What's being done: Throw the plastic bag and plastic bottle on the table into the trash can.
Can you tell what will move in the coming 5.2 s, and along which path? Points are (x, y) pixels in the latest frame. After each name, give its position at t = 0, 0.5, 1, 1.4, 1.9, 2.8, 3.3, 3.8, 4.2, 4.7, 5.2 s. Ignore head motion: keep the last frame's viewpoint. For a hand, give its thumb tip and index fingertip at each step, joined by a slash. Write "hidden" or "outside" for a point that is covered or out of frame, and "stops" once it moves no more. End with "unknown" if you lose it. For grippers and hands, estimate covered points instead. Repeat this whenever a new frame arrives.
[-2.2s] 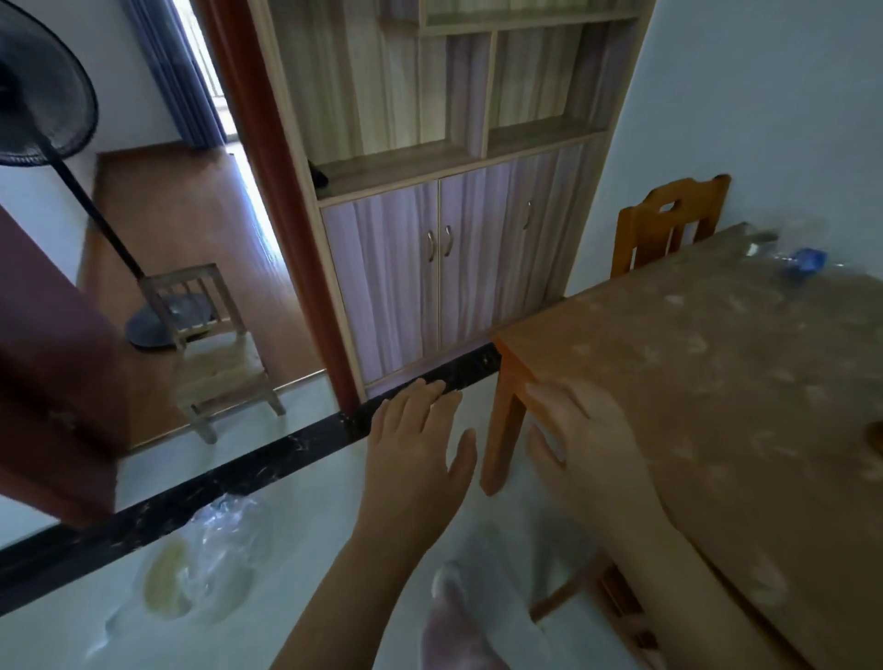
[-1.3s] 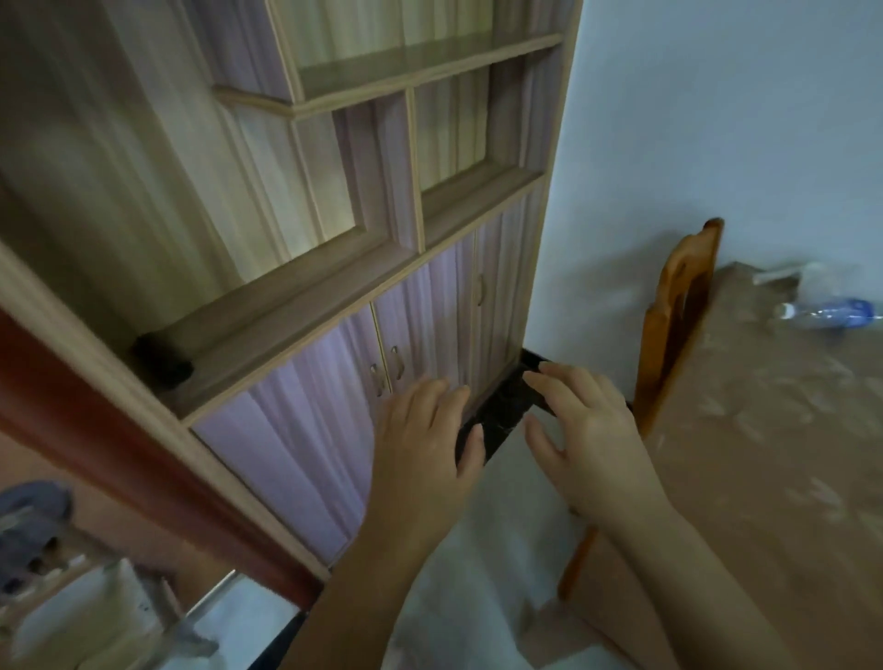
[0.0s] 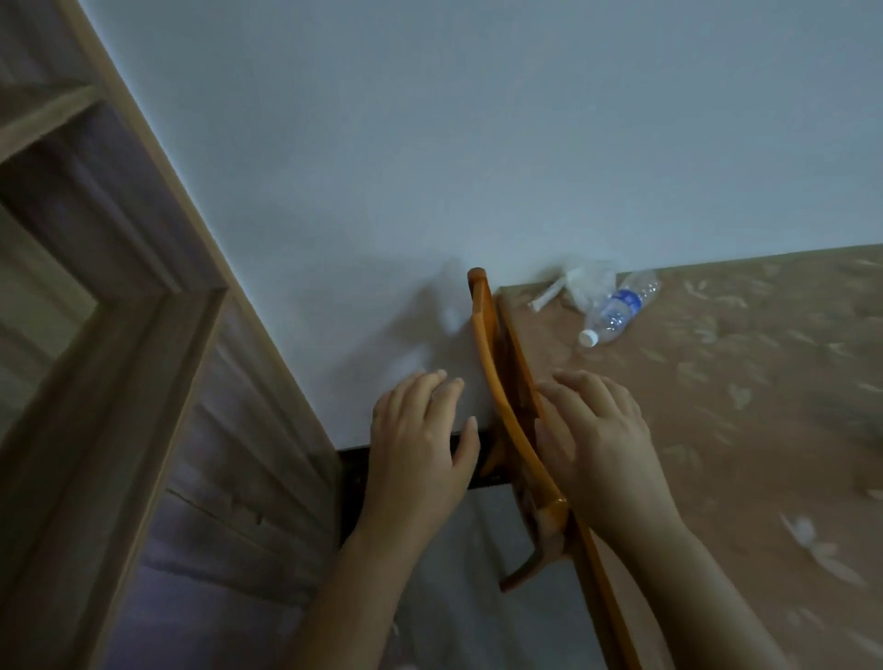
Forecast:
translucent white plastic bag: (585, 285) (585, 285) (585, 285) (585, 285) (585, 285) (588, 285) (587, 278) (578, 273) (586, 259) (580, 290) (598, 372)
clear plastic bottle with blue label: (621, 307) (621, 307) (621, 307) (621, 307) (621, 307) (621, 302) (627, 301) (632, 293) (635, 282) (620, 322) (652, 428)
left hand: (469, 419)/(454, 385) (452, 271)/(454, 249) (495, 253)/(500, 234) (559, 256)/(566, 246) (570, 287)/(582, 272) (563, 294)/(579, 284) (568, 283)/(579, 273) (565, 269)/(574, 257) (572, 254)/(582, 238) (572, 279)/(585, 264) (594, 359)/(606, 339)
right hand: (541, 430)/(543, 392) (504, 296)/(512, 264) (537, 267)/(550, 243) (601, 275)/(615, 265) (603, 306)/(622, 298) (585, 307)/(618, 296) (592, 306)/(629, 297) (598, 298)/(637, 288) (596, 283)/(641, 274) (570, 313)/(625, 312) (588, 400)/(656, 426)

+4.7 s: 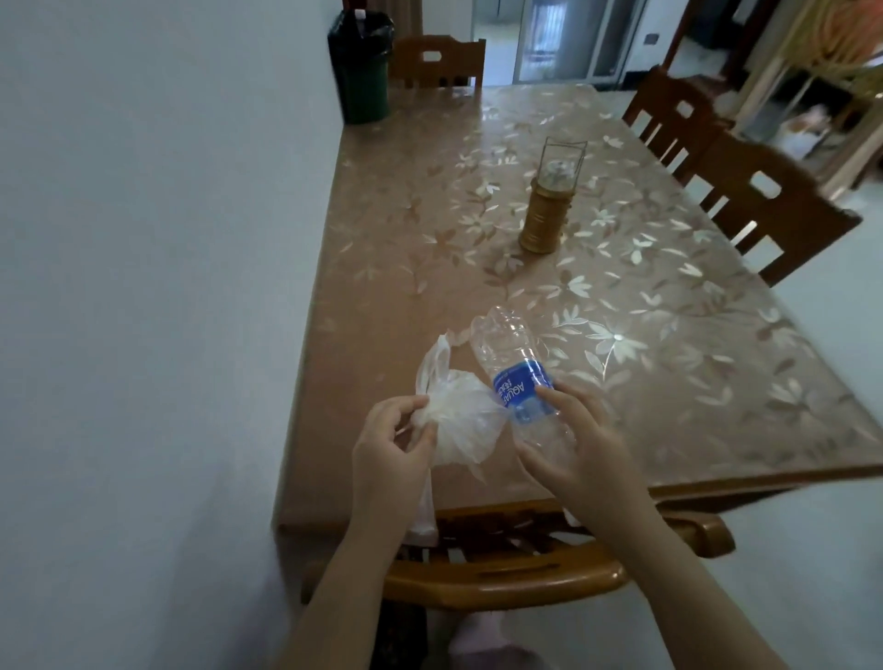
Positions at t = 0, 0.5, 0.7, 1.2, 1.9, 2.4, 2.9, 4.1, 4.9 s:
translucent white plastic bag: (458, 417) (635, 441) (760, 446) outside outside outside outside (871, 49) (698, 20)
clear plastic bottle with blue label: (521, 388) (726, 414) (876, 426) outside outside outside outside outside outside
left hand: (435, 422)/(429, 396) (609, 440)/(627, 421) (735, 442)/(761, 422) outside outside outside outside (864, 40)/(877, 27) (692, 14)/(697, 3)
right hand: (513, 445)/(536, 379) (701, 469)/(741, 411) (837, 481)/outside outside outside outside outside outside (727, 6)/outside

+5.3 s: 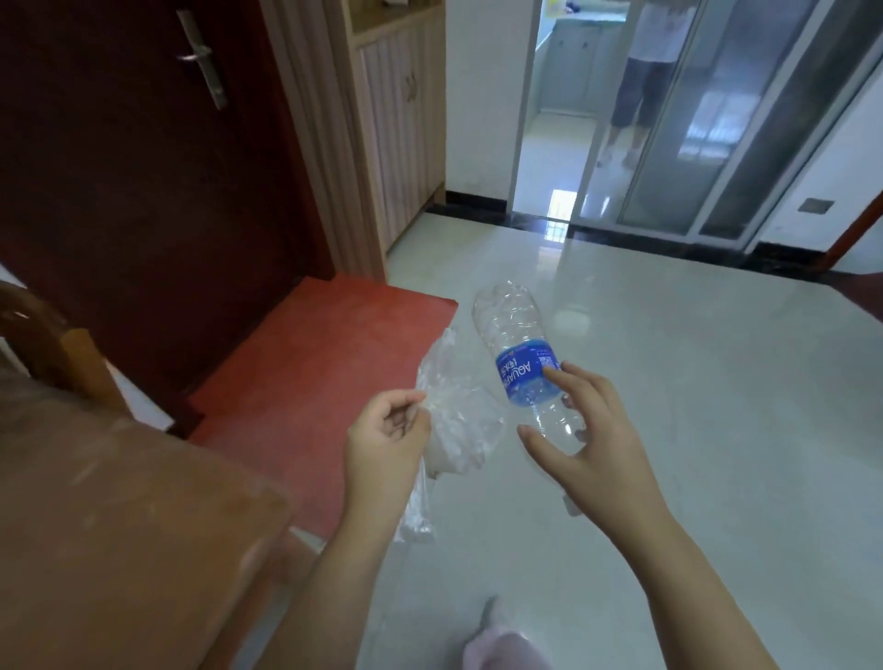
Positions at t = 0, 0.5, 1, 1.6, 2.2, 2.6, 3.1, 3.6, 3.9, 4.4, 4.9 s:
translucent white plastic bag: (459, 424) (420, 256) (308, 185) (220, 154) (79, 170) outside outside outside outside outside outside
clear plastic bottle with blue label: (527, 372) (458, 216) (327, 155) (224, 124) (83, 156) outside outside outside outside hidden hidden
left hand: (421, 413)/(427, 395) (390, 257)/(395, 237) (285, 187)/(284, 175) (198, 158)/(195, 147) (54, 181)/(46, 163) outside outside outside outside outside outside
right hand: (520, 431)/(539, 368) (463, 255)/(463, 210) (336, 183)/(330, 153) (243, 144)/(226, 121) (116, 174)/(84, 151) outside outside outside outside outside outside

